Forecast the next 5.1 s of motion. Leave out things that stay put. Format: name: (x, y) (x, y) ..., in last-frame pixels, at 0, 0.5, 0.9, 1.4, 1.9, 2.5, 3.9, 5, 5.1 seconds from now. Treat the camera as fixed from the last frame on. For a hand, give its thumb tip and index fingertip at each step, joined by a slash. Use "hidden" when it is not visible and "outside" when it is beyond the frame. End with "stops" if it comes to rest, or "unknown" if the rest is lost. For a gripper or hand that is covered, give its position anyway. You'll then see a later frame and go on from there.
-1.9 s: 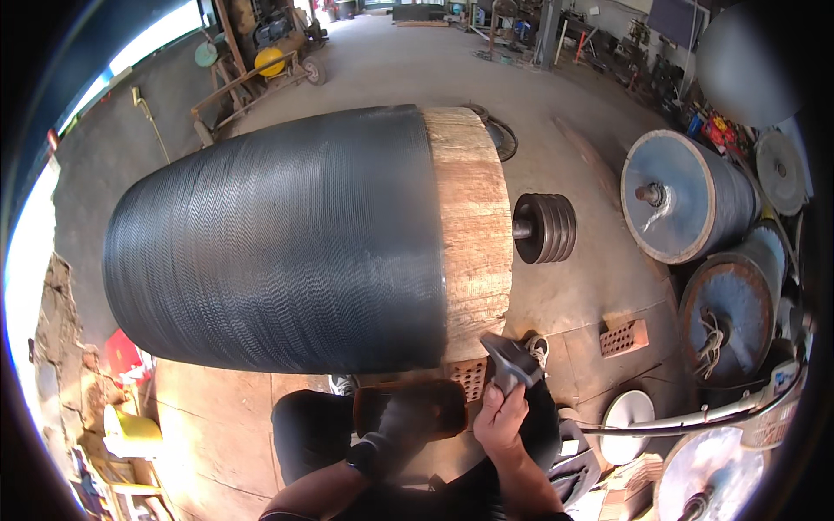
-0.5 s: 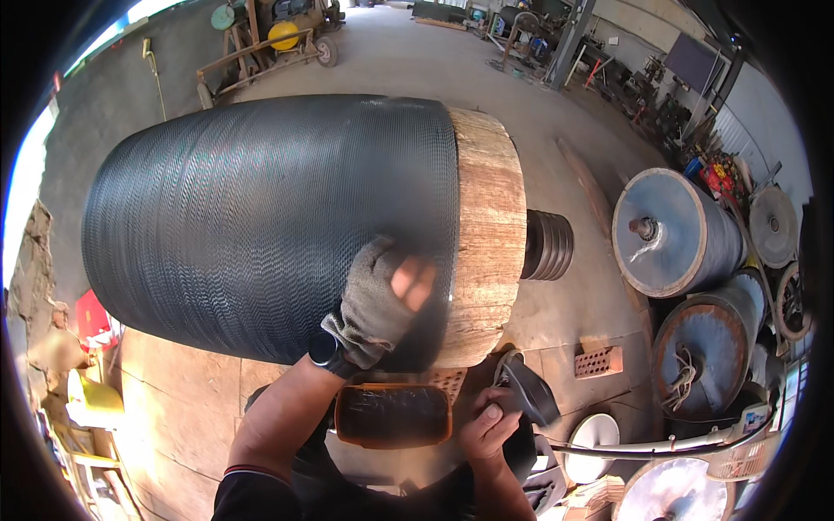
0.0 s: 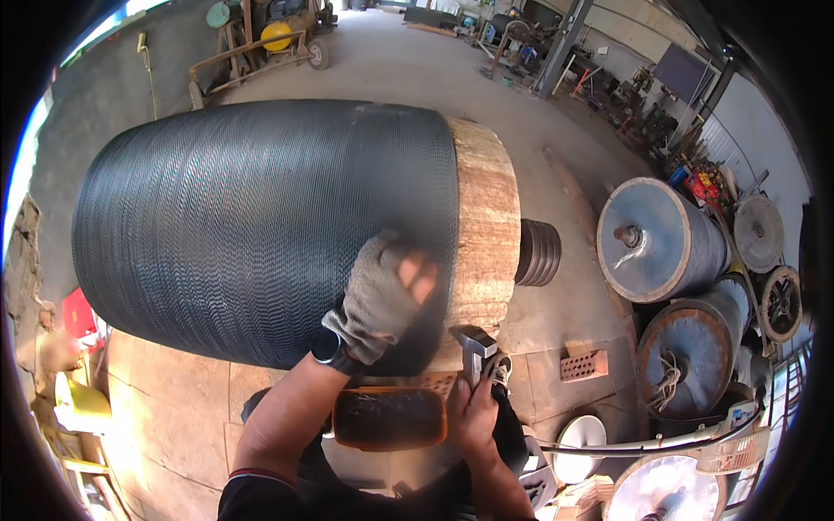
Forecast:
steel hammer with wooden handle: (474, 356) (529, 398) (519, 389) (504, 373) (459, 371) (456, 362) (465, 344) (536, 412) (518, 391)
left hand: (414, 292)/(424, 272) (426, 279)/(435, 257) (428, 274)/(436, 252) (420, 251)/(420, 241) (400, 244)/(416, 223) (406, 322)/(428, 292) (434, 425)/(431, 410) (387, 308)/(392, 291) (382, 294)/(388, 279)
right hand: (457, 388)/(466, 391) (478, 397)/(483, 398) (473, 384)/(479, 384) (479, 391)/(483, 384) (452, 398)/(465, 399) (449, 392)/(463, 386) (462, 378)/(473, 375) (474, 390)/(477, 390) (471, 384)/(475, 385)

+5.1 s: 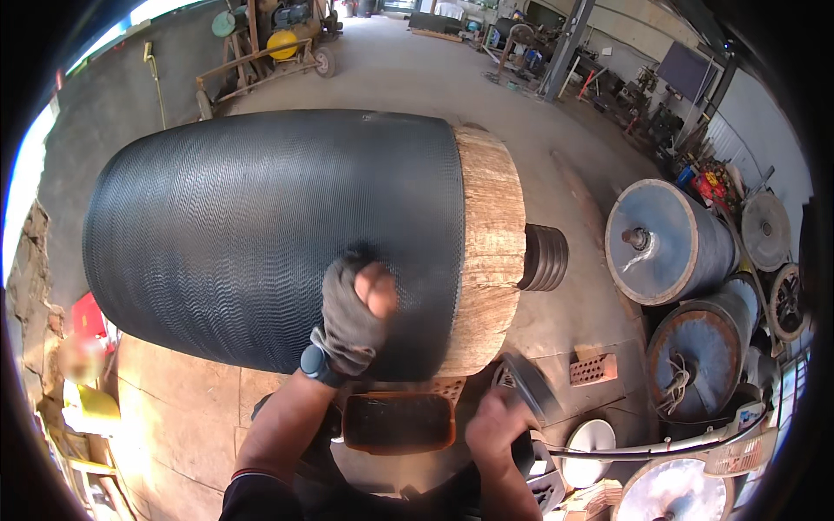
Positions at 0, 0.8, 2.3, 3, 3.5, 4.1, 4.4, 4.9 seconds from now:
steel hammer with wooden handle: (524, 395) (492, 360) (464, 346) (462, 344) (478, 347) (486, 346) (499, 352) (490, 344)
left hand: (390, 302)/(394, 286) (374, 269)/(389, 248) (434, 323)/(445, 275) (438, 324)/(431, 271) (424, 420)/(422, 414) (443, 422)/(440, 422) stops
right hand: (477, 389)/(481, 390) (479, 387)/(485, 380) (463, 379)/(476, 374) (465, 377)/(479, 376) (470, 378)/(484, 378) (477, 377)/(490, 381) (479, 378)/(492, 380) (484, 374)/(496, 370)

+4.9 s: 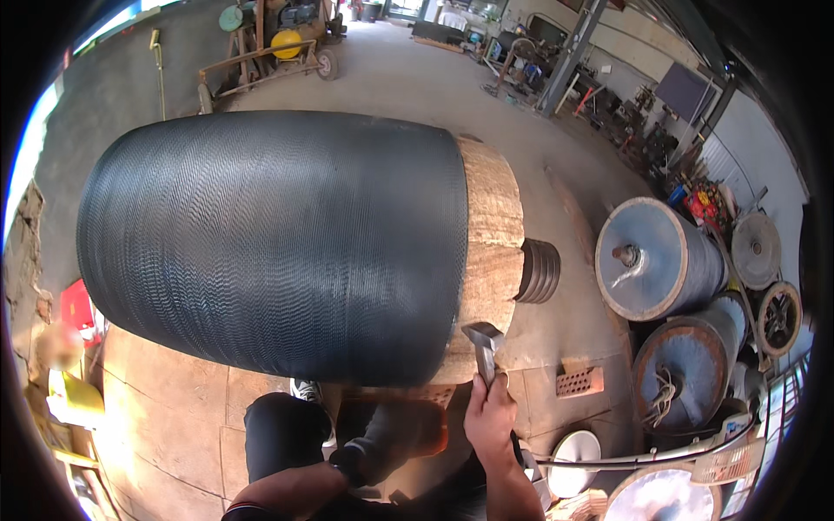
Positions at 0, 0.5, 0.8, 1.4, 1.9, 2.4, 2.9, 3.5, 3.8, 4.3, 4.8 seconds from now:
steel hammer with wooden handle: (483, 350) (516, 394) (520, 391) (495, 371) (481, 352) (467, 351) (464, 377) (461, 378) (458, 369) (459, 363) (481, 379)
left hand: (434, 427)/(431, 428) (427, 420)/(427, 419) (437, 422)/(432, 425) (407, 371)/(428, 353) (381, 292)/(393, 271) (378, 278)/(398, 258) (357, 257)/(383, 234) (414, 343)/(436, 315) (408, 339)/(430, 306) (430, 345)/(441, 291) (420, 408)/(432, 379)
right hand: (476, 380)/(488, 376) (480, 385)/(492, 382) (478, 385)/(488, 384) (483, 394)/(486, 392) (475, 377)/(482, 371) (461, 375)/(450, 391) (462, 398)/(469, 396) (454, 405)/(462, 400) (454, 400)/(462, 392) (458, 396)/(468, 384) (466, 400)/(473, 396)

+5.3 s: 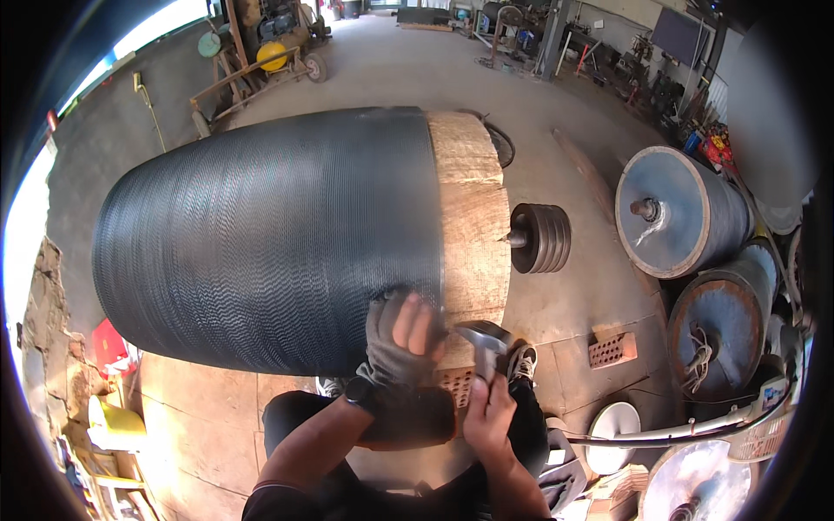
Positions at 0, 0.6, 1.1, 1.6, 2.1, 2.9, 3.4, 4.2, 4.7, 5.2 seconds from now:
steel hammer with wooden handle: (485, 350) (484, 344) (483, 322) (489, 333) (564, 406) (504, 290) (484, 278) (488, 274) (488, 351) (478, 420)
left hand: (441, 337)/(424, 305) (444, 336)/(431, 304) (442, 329)/(431, 292) (446, 323)/(436, 282) (445, 321)/(437, 281) (451, 302)/(422, 254) (450, 291)/(421, 250) (448, 290)/(415, 249) (398, 422)/(396, 414) (396, 406)/(390, 401)
right hand: (479, 382)/(482, 380) (477, 375)/(482, 375) (485, 351)/(472, 369) (486, 372)/(490, 373) (490, 379)/(498, 380) (486, 324)/(475, 340) (484, 321)/(497, 321) (487, 313)/(501, 318) (476, 380)/(470, 393) (464, 449)/(467, 457)

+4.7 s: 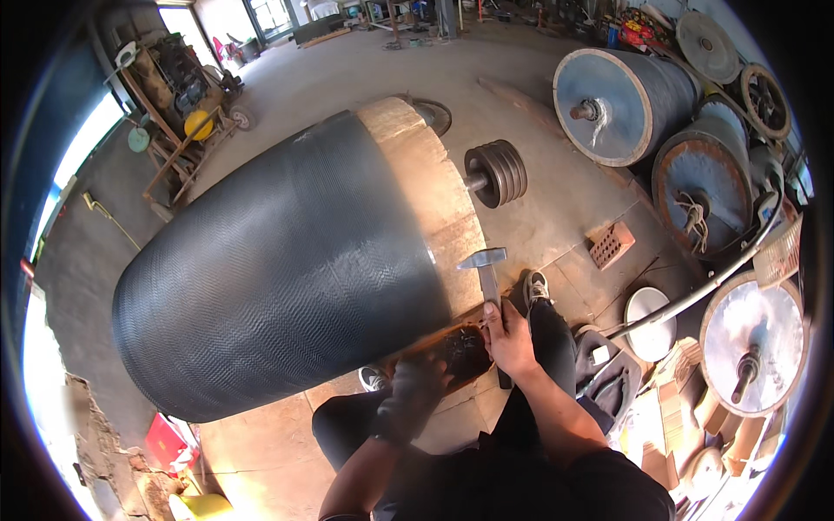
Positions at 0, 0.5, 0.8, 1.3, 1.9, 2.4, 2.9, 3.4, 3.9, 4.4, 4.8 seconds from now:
steel hammer with wooden handle: (487, 277) (506, 338) (507, 347) (495, 321) (485, 325) (480, 325) (482, 323) (490, 322) (495, 313) (504, 309) (505, 307)
left hand: (444, 379)/(439, 373) (436, 365)/(429, 364) (419, 348)/(411, 349) (446, 343)/(443, 336) (463, 347)/(459, 336) (470, 348)/(466, 343) (462, 354)/(463, 353) (429, 376)/(431, 358) (409, 374)/(408, 360) (419, 372)/(414, 357) (412, 372)/(405, 360)
right hand: (488, 305)/(490, 321) (505, 368)/(513, 377) (504, 386)/(516, 378) (488, 358)/(502, 352) (480, 363)/(495, 350) (478, 364)/(492, 350) (480, 363)/(493, 348) (487, 357)/(498, 346) (485, 329)/(485, 338) (491, 325)/(485, 331) (492, 324)/(487, 332)

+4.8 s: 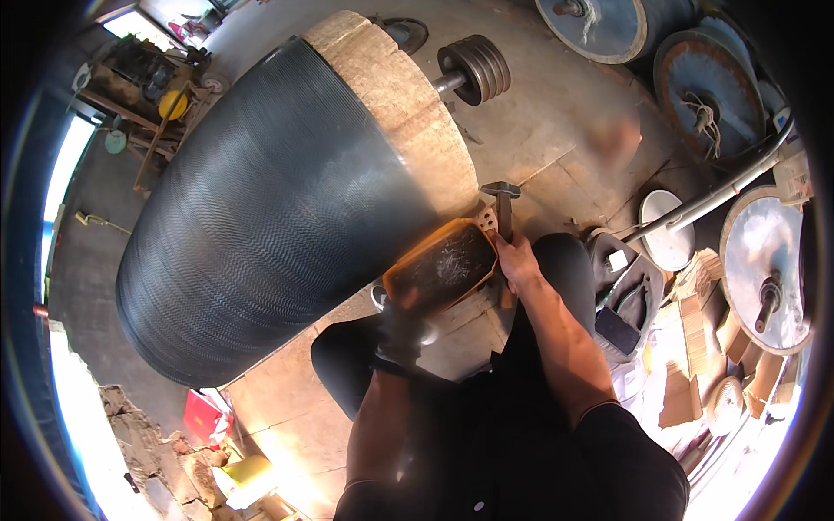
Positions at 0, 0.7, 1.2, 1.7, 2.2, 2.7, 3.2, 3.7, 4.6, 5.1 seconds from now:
steel hammer with wooden handle: (503, 210) (501, 209) (576, 200) (584, 288) (566, 288) (573, 299) (635, 290) (607, 240) (522, 221) (500, 223)
left hand: (414, 292)/(407, 281) (399, 281)/(409, 270) (436, 351)/(433, 342) (460, 363)/(456, 352) (457, 359)/(452, 348) (467, 357)/(463, 345) (495, 365)/(492, 357) (506, 363)/(502, 355) (430, 281)/(425, 282) (457, 275)/(450, 277)
right hand: (490, 229)/(487, 239) (488, 231)/(487, 233) (557, 243)/(559, 240) (573, 313)/(591, 308) (572, 313)/(574, 314) (576, 316)/(583, 312) (623, 311)/(633, 321) (597, 269)/(609, 270) (528, 264)/(541, 264) (505, 261)/(519, 260)

